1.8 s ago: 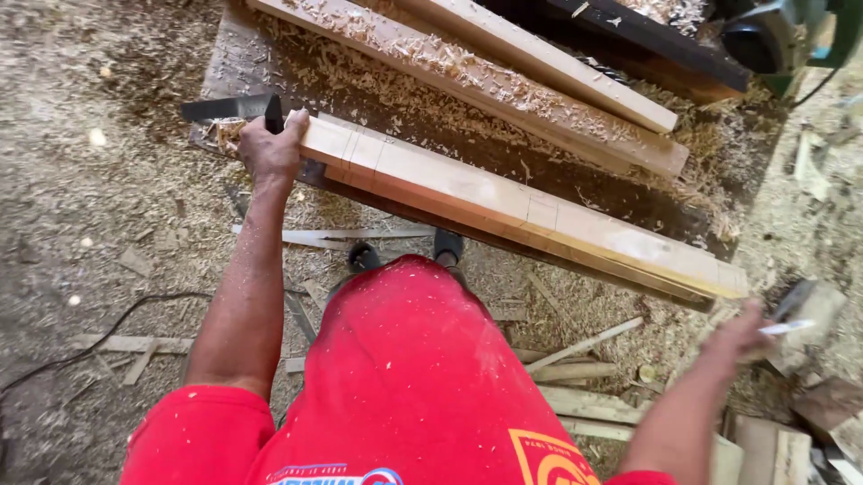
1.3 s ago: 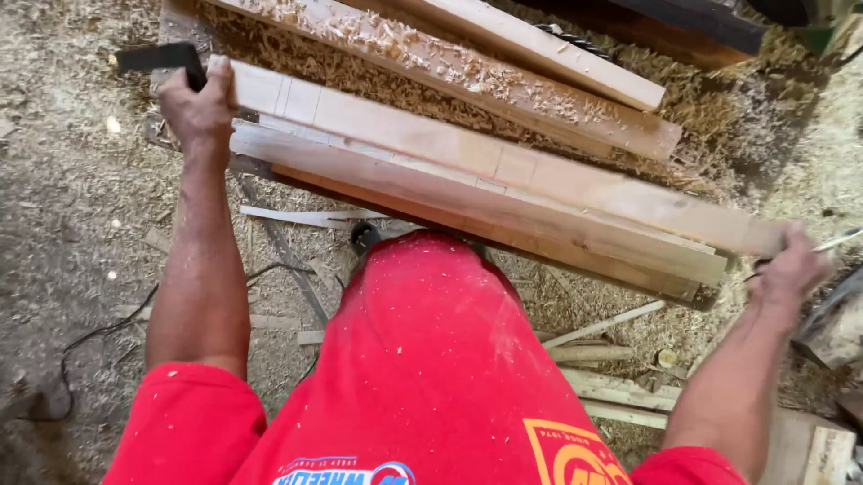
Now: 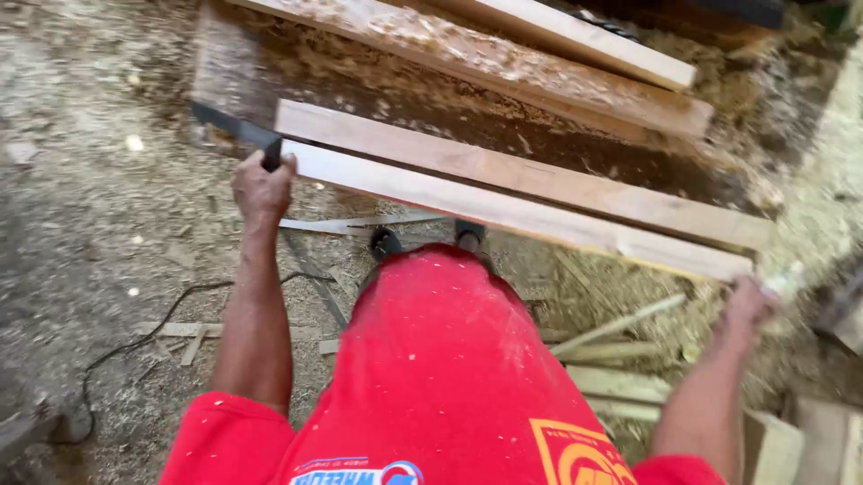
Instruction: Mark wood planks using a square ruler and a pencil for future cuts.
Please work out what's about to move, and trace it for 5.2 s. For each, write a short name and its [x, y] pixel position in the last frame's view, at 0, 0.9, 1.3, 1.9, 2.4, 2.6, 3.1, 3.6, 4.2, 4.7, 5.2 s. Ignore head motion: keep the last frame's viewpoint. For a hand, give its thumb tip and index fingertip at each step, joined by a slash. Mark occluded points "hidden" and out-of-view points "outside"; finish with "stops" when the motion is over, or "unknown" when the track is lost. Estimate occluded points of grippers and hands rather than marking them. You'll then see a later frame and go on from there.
metal try square with black handle: [245, 131] [215, 113] [225, 111] [231, 109] [515, 222] [496, 239] [610, 299] [661, 325] [583, 232] [681, 224] [766, 211]
white pen: [778, 283] [754, 248] [748, 294] [764, 277] [707, 293] [682, 300] [612, 320] [659, 349] [601, 251] [686, 259] [849, 288]
pale wood plank with marked lines: [510, 213] [512, 226] [523, 230] [541, 210] [527, 205] [527, 205] [517, 207] [522, 186] [530, 164] [559, 162] [621, 156]
left hand: [290, 156]/[282, 172] [312, 141]/[279, 142] [310, 139]/[279, 138] [283, 130]/[264, 123] [487, 208]/[488, 217] [479, 220]/[470, 236] [457, 218]/[474, 183] [457, 195]/[478, 154] [542, 179]/[558, 137] [667, 174]/[682, 157] [729, 195]/[746, 173]
right hand: [763, 295]/[768, 299] [718, 263]/[723, 252] [705, 273]/[716, 279] [734, 266]/[732, 284] [590, 255]/[627, 245] [480, 257]/[492, 245] [578, 301]/[580, 309] [636, 325]/[625, 331] [579, 254]/[567, 264] [667, 255]/[662, 252] outside/[822, 273]

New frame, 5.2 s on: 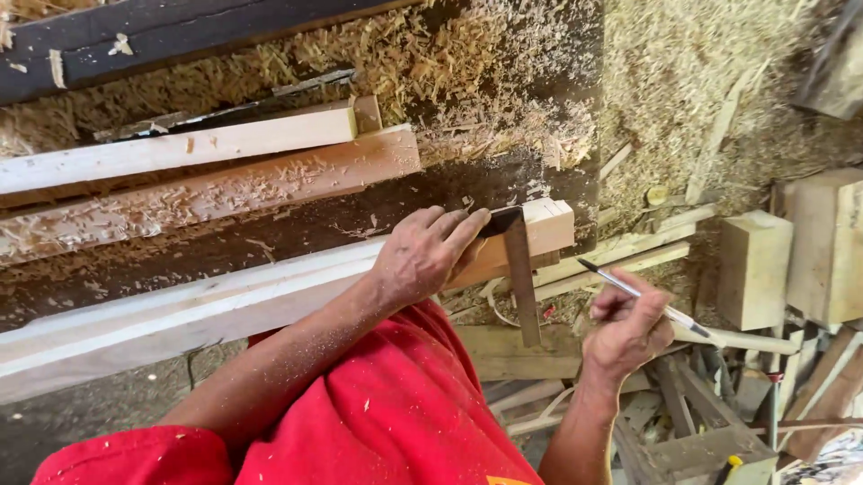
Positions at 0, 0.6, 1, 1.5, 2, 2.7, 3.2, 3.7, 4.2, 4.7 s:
metal try square with black handle: [518, 256] [524, 243] [524, 242] [529, 253] [557, 242] [557, 240] [563, 237] [564, 231] [562, 230] [560, 252]
white pen: [643, 298] [574, 287] [578, 285] [600, 321] [608, 287] [601, 284] [612, 296] [607, 283] [607, 280] [628, 335]
pale wood plank with marked lines: [310, 294] [344, 282] [343, 283] [340, 285] [351, 287] [350, 285] [348, 284] [347, 282] [342, 282] [329, 286]
left hand: [476, 244]/[483, 211] [486, 241]/[487, 210] [484, 243]/[489, 210] [488, 244]/[493, 211] [508, 242]/[523, 201] [510, 239]/[526, 200] [520, 236]/[527, 200] [510, 238]/[532, 198] [511, 236]/[529, 199] [514, 228]/[518, 199]
right hand: [658, 295]/[619, 280] [547, 248]/[553, 240] [546, 247]/[553, 239] [568, 281]/[566, 280] [583, 248]/[587, 239] [575, 246]/[576, 242] [589, 258]/[588, 253] [582, 244]/[586, 238] [581, 242]/[583, 237] [597, 295]/[599, 289]

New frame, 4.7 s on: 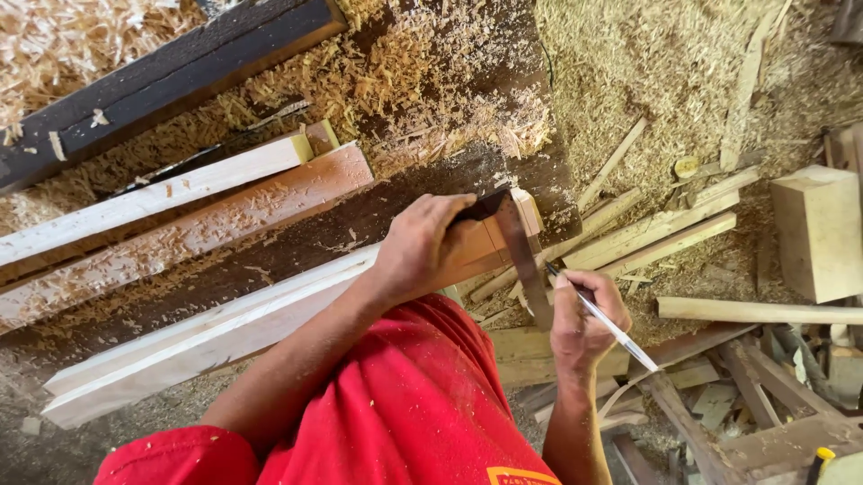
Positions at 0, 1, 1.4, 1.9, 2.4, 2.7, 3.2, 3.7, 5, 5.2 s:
metal try square with black handle: [516, 242] [144, 310] [129, 303] [74, 273] [89, 267] [48, 319] [194, 348] [198, 368] [202, 368] [206, 366]
white pen: [603, 318] [550, 288] [664, 297] [532, 138] [519, 109] [673, 61] [391, 289] [278, 400] [307, 401] [306, 407]
pale wood plank with marked lines: [317, 304] [288, 312] [303, 313] [303, 313] [303, 313] [303, 313] [303, 313] [288, 320] [293, 318] [300, 316]
left hand: [468, 226]/[466, 197] [80, 370]/[86, 362] [67, 366]/[74, 356] [146, 353]/[114, 345] [149, 360]/[121, 356] [110, 369]/[87, 357] [148, 360]/[131, 324] [191, 350]/[171, 326] [193, 350]/[175, 331] [197, 349]/[181, 329]
right hand: [567, 281]/[568, 274] [525, 261]/[520, 251] [646, 248]/[644, 245] [495, 152]/[509, 171] [495, 152]/[516, 169] [617, 96]/[612, 122] [368, 290]/[381, 299] [264, 370]/[268, 361] [292, 370]/[289, 369] [289, 375]/[288, 369]

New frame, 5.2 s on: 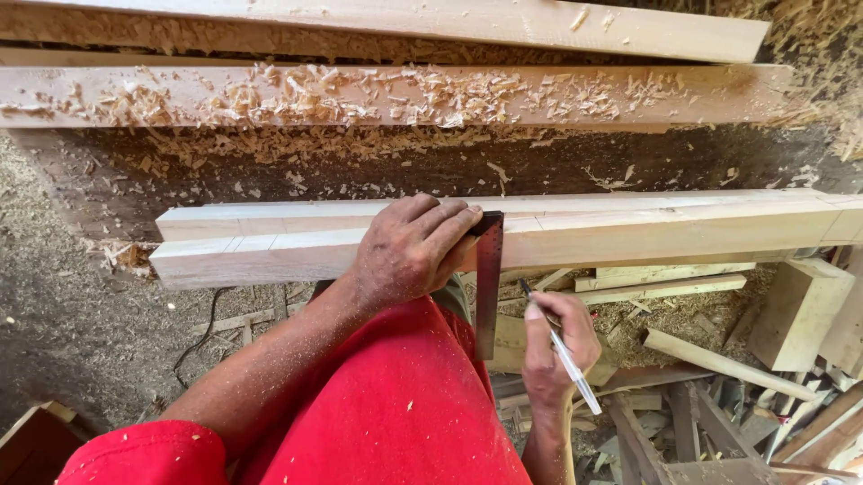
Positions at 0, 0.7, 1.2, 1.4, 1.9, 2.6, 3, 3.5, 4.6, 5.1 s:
metal try square with black handle: [488, 267] [531, 262] [531, 261] [530, 263] [506, 274] [30, 362] [68, 346] [58, 291] [81, 337] [207, 221]
white pen: [561, 349] [583, 311] [581, 306] [577, 307] [600, 347] [528, 335] [648, 340] [646, 285] [668, 273] [668, 192]
pale wood plank with marked lines: [512, 241] [538, 237] [538, 236] [538, 237] [514, 234] [514, 234] [496, 234] [497, 216] [430, 247] [443, 248]
left hand: [465, 241]/[475, 210] [495, 241]/[517, 207] [497, 241]/[516, 206] [499, 240]/[516, 206] [479, 240]/[481, 212] [88, 272]/[96, 257] [140, 271]/[159, 252] [164, 256]/[167, 240] [105, 260]/[90, 220] [161, 239]/[183, 248]
right hand: [534, 306]/[532, 299] [560, 271]/[566, 260] [558, 268]/[564, 256] [557, 270]/[560, 256] [577, 302]/[574, 289] [504, 290]/[511, 286] [635, 288]/[639, 284] [640, 235]/[646, 214] [623, 246]/[616, 237] [609, 215]/[616, 209]

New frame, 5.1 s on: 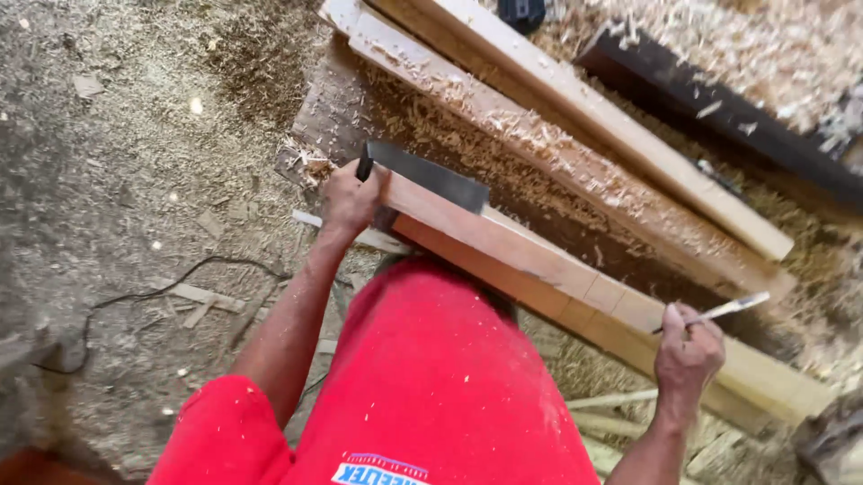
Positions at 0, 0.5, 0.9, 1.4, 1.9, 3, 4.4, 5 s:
metal try square with black handle: [415, 171] [453, 216] [416, 255] [479, 215] [472, 214] [465, 217] [450, 200] [448, 201]
white pen: [717, 311] [757, 250] [495, 253] [523, 198] [518, 194] [495, 148] [529, 187] [531, 181]
pale wood plank with marked lines: [560, 273] [523, 237] stops
left hand: [386, 162]/[379, 178] [390, 242]/[388, 237] [504, 265]/[482, 248] [442, 238]/[432, 235] [452, 231]/[452, 240] [454, 230]/[455, 238] [432, 220]/[434, 229] [431, 221]/[433, 229]
right hand: [673, 311]/[673, 313] [697, 247]/[687, 241] [511, 265]/[503, 236] [528, 212]/[523, 200] [517, 214]/[511, 204] [468, 176]/[464, 182] [491, 192]/[486, 179] [502, 188]/[494, 179]

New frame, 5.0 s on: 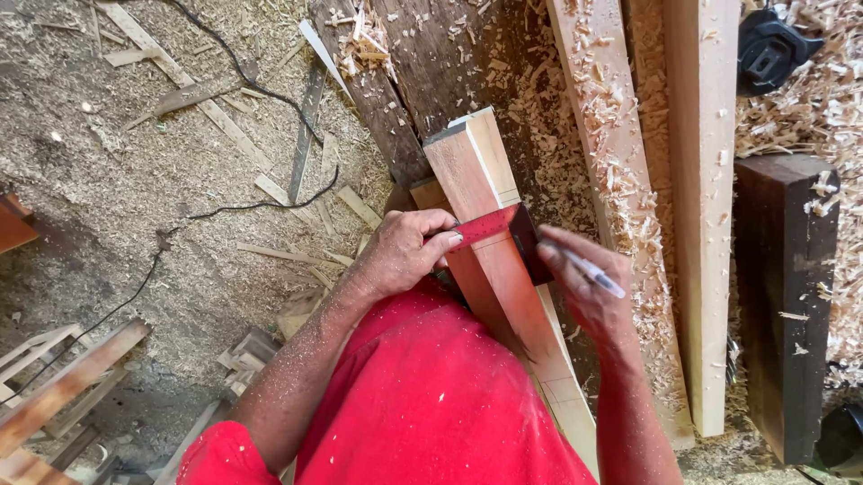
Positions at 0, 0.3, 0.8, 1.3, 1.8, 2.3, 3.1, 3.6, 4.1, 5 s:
metal try square with black handle: [489, 225] [488, 230] [479, 227] [492, 225] [490, 216] [487, 216] [463, 228] [492, 214] [368, 130] [424, 103]
white pen: [585, 267] [584, 192] [538, 182] [563, 242] [550, 221] [549, 217] [523, 201] [583, 185] [555, 286] [647, 400]
left hand: [457, 237]/[452, 240] [458, 236]/[456, 238] [455, 236]/[455, 234] [457, 237]/[453, 231] [455, 225]/[449, 231] [453, 222]/[448, 232] [456, 222]/[453, 232] [456, 223]/[455, 231] [399, 180]/[392, 165] [427, 135]/[419, 120]
right hand: [552, 248]/[550, 229] [525, 199]/[518, 191] [504, 202]/[502, 205] [546, 253]/[540, 233] [531, 241]/[529, 226] [531, 241]/[530, 227] [476, 207]/[477, 203] [556, 174]/[551, 179] [515, 257]/[514, 244] [624, 397]/[615, 387]

